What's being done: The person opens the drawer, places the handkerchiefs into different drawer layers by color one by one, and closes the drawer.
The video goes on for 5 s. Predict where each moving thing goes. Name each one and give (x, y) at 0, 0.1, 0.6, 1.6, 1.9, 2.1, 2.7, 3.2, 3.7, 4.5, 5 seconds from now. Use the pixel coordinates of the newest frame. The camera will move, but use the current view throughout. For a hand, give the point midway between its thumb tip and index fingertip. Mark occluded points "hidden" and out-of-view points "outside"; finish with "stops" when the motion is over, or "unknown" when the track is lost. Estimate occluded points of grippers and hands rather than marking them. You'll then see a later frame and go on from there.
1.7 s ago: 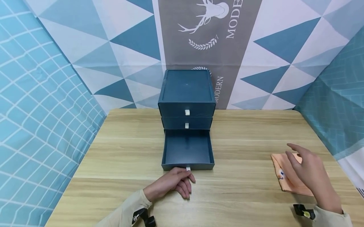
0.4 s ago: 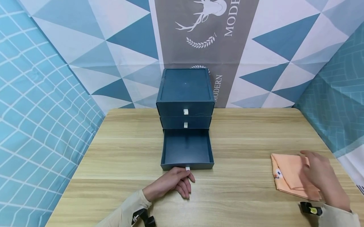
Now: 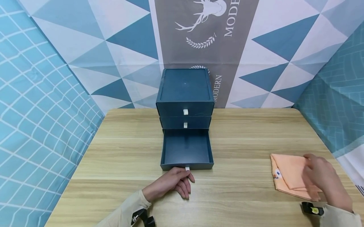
folded peach handkerchief: (296, 175) (295, 175) (295, 175) (290, 160) (285, 154) (280, 151) (266, 149) (252, 140) (240, 135) (201, 131) (189, 137)
right hand: (308, 162) (308, 162) (307, 162) (308, 149) (302, 145) (296, 144) (286, 143) (274, 136) (261, 131) (217, 124) (199, 129)

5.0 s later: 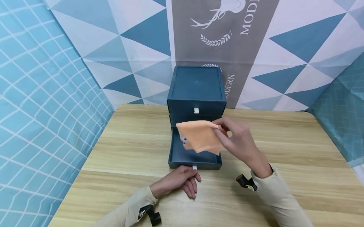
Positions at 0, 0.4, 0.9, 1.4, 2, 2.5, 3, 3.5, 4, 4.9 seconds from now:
folded peach handkerchief: (201, 136) (196, 137) (195, 142) (192, 146) (199, 142) stops
dark blue drawer with white pull tab: (195, 152) (195, 152) (195, 152) (195, 152) (195, 152) (195, 152) (195, 152) (196, 150) (196, 150) (195, 143)
left hand: (197, 179) (197, 178) (197, 178) (197, 178) (197, 178) (197, 179) (197, 178) (198, 178) (198, 177) (197, 167)
right hand: (211, 128) (204, 129) (199, 132) (196, 138) (204, 120) (215, 100) stops

